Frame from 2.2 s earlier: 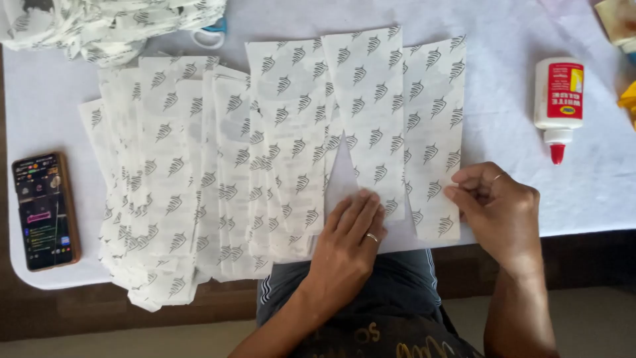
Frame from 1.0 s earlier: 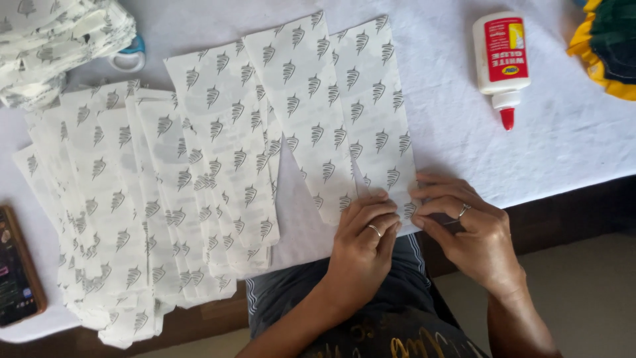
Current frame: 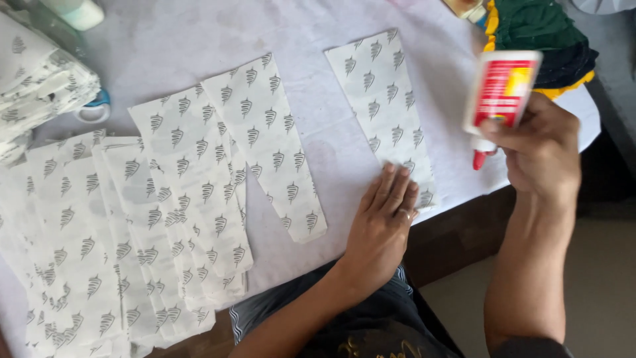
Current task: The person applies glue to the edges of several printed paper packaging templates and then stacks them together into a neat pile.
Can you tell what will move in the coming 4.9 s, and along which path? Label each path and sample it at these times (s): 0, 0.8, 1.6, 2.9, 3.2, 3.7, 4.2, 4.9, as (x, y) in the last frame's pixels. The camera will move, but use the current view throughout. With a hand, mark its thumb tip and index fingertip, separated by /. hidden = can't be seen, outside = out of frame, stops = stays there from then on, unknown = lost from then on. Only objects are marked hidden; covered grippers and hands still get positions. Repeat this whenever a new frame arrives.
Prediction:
white glue bottle with red cap: (502, 99) (531, 186) (517, 193) (511, 182) (585, 137) (569, 118) hidden hidden
printed paper template: (384, 117) (409, 102) (409, 101) (404, 103) (425, 101) (448, 92) (453, 99) (453, 99)
left hand: (416, 211)/(418, 184) (440, 209)/(442, 168) (445, 215)/(442, 168) (421, 188)/(443, 169) (436, 188)/(459, 166) (456, 187)/(481, 156) (316, 236)/(310, 228) (308, 242)/(302, 237)
right hand: (486, 124)/(497, 107) (501, 195)/(522, 193) (490, 202)/(511, 197) (497, 194)/(510, 194) (587, 136)/(599, 126) (574, 113)/(585, 102) (475, 174)/(483, 178) (327, 235)/(320, 230)

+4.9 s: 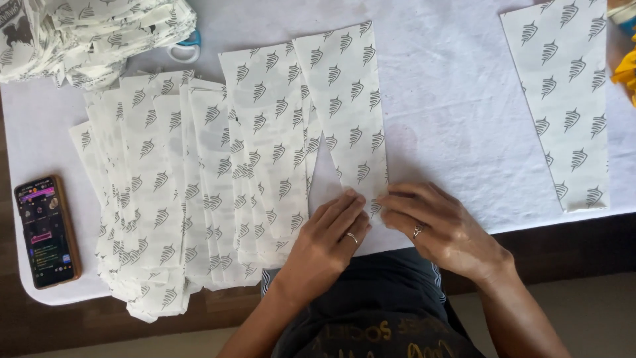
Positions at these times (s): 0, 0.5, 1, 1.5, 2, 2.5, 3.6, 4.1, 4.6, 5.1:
printed paper template: (348, 117) (363, 125) (387, 133) (386, 132) (391, 135) (422, 125) (510, 113) stops
printed paper template: hidden hidden hidden hidden hidden hidden hidden (397, 141) (414, 136) (439, 134)
printed paper template: hidden hidden hidden hidden hidden hidden hidden hidden (366, 119) (385, 133)
printed paper template: (268, 144) (268, 144) (268, 144) (268, 144) (268, 144) (268, 144) (304, 147) (299, 139) (298, 133) (298, 133)
left hand: (369, 225)/(364, 219) (389, 234)/(389, 229) (401, 240)/(404, 240) (405, 232)/(405, 231) (397, 234)/(393, 191) (422, 220)/(424, 184) (307, 174)/(291, 157) (300, 173)/(281, 159) (389, 191)/(386, 177) (435, 237)/(428, 233)
right hand: (392, 223)/(385, 216) (425, 221)/(412, 224) (426, 241)/(420, 235) (414, 233)/(424, 226) (443, 225)/(447, 205) (457, 206)/(461, 195) (385, 202)/(381, 184) (429, 170)/(432, 167) (455, 158)/(461, 156) (487, 155)/(499, 152)

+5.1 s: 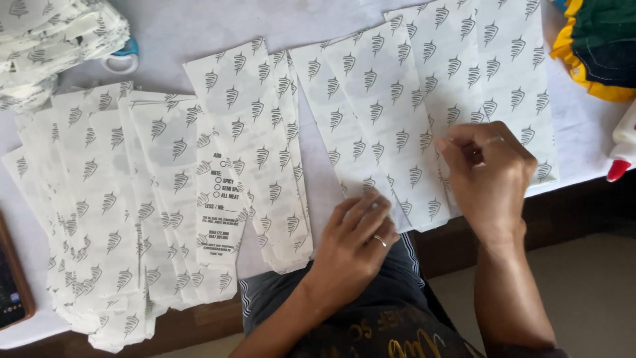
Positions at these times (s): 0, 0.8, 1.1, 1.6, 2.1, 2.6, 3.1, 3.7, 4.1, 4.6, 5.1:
printed paper template: (393, 124) (400, 113) (401, 111) (399, 113) stops
printed paper template: (336, 129) (344, 123) (344, 123) (344, 123) (344, 129) (343, 130) (347, 132) (373, 156) stops
printed paper template: hidden hidden hidden hidden hidden hidden hidden (289, 103) (289, 103) (289, 103) (318, 133)
printed paper template: (246, 141) (246, 141) (246, 141) (246, 141) (246, 141) (246, 141) (246, 141) (257, 142) (254, 149) (215, 146) (230, 164)
left hand: (397, 229)/(390, 225) (420, 217)/(421, 219) (426, 212)/(420, 219) (406, 213)/(420, 210) (371, 237)/(367, 227) (367, 222)/(366, 226) (318, 225)/(324, 218) (295, 226)/(248, 207) (292, 225)/(235, 197) (247, 216)/(209, 203) (327, 220)/(317, 211)
right hand: (441, 141)/(451, 137) (443, 220)/(438, 211) (442, 213)/(440, 211) (442, 206)/(434, 203) (386, 238)/(382, 221) (382, 224)/(384, 225) (380, 222)/(376, 218) (362, 236)/(359, 218) (288, 210)/(291, 170) (297, 194)/(293, 172) (355, 208)/(355, 198)

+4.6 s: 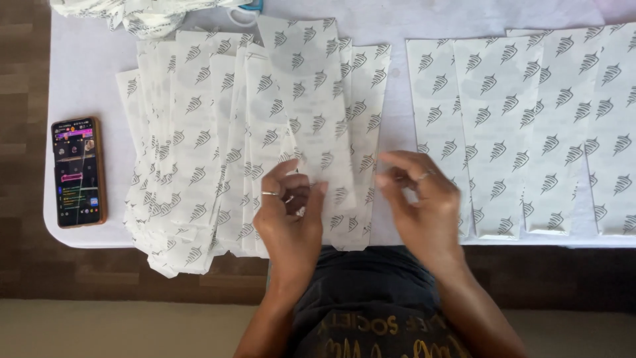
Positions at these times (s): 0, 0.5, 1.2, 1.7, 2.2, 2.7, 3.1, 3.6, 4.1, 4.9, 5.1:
printed paper template: (366, 134) (414, 127) (415, 130) (414, 128) (410, 129) (407, 132) (407, 134) (394, 136) stops
printed paper template: (310, 114) (317, 135) (317, 135) (317, 135) (317, 135) (317, 135) (317, 135) (318, 140) (288, 137) hidden hidden
pile of printed paper templates: (199, 149) (199, 149) (199, 149) (199, 149) (199, 149) (199, 149) (199, 149) (207, 151) (204, 151) (210, 145) (209, 141)
left hand: (324, 187)/(296, 165) (399, 211)/(393, 200) (392, 230)/(392, 221) (397, 228)/(395, 219) (400, 232)/(398, 229) (400, 223)/(396, 223) (376, 220)/(386, 213) (312, 177)/(274, 153) (286, 179)/(267, 173) (254, 164)/(242, 162) (258, 167)/(247, 162)
right hand: (380, 179)/(384, 156) (432, 207)/(436, 196) (412, 238)/(410, 226) (410, 237)/(408, 224) (412, 237)/(408, 230) (414, 228)/(413, 230) (412, 225)/(408, 229) (334, 202)/(353, 165) (308, 193)/(338, 144) (274, 168)/(289, 119) (275, 169)/(285, 120)

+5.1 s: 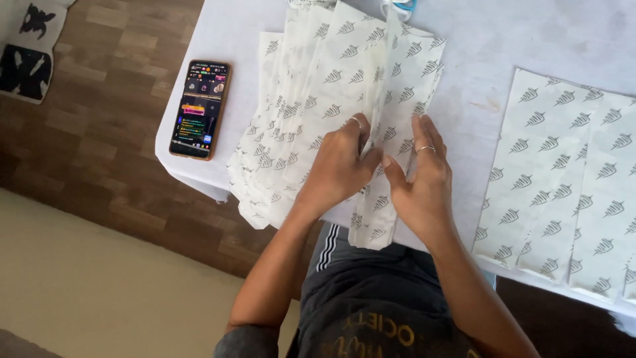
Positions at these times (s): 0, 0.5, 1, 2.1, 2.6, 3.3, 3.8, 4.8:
printed paper template: hidden hidden hidden (484, 142) (469, 148) (481, 147) (475, 150) (474, 154)
printed paper template: hidden hidden hidden (392, 115) (392, 115) (392, 115) (392, 115) (414, 145)
pile of printed paper templates: (333, 117) (319, 122) (286, 112) (270, 121) stops
left hand: (373, 154)/(365, 146) (274, 119)/(256, 115) (250, 121)/(232, 113) (484, 245)/(469, 211) (453, 253)/(456, 243) (450, 246)/(451, 242) (430, 228)/(440, 232) (403, 193)/(386, 161)
right hand: (388, 160)/(418, 118) (340, 151)/(384, 109) (305, 143)/(346, 99) (469, 171)/(493, 180) (481, 163)/(547, 118) (464, 245)/(461, 247) (462, 240)/(462, 245) (463, 244)/(458, 239)

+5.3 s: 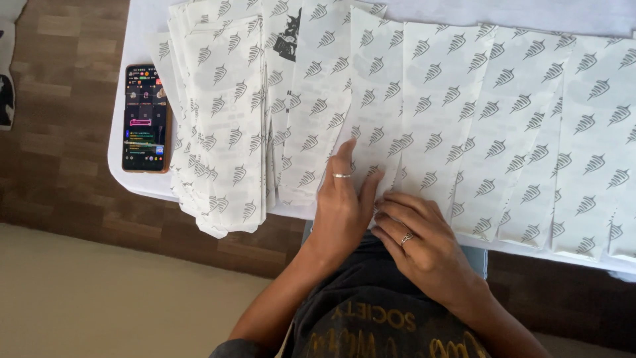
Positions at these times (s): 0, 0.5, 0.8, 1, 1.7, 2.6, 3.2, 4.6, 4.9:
printed paper template: (376, 111) (368, 120) (364, 121) stops
printed paper template: (318, 97) (318, 97) (318, 97) (318, 97) (305, 89) (313, 110) (342, 112) (321, 122) (319, 121)
left hand: (375, 175)/(351, 146) (354, 220)/(358, 218) (351, 211)/(358, 210) (325, 188)/(332, 186) (280, 133)/(258, 114) (233, 127)/(235, 128) (317, 139)/(310, 138) (212, 154)/(214, 162) (260, 158)/(193, 131)
right hand: (372, 228)/(375, 217) (375, 219)/(375, 222) (376, 210)/(373, 218) (381, 212)/(373, 215) (382, 213)/(375, 213) (343, 151)/(347, 149) (348, 162)/(352, 160) (313, 206)/(320, 185) (318, 205)/(321, 187)

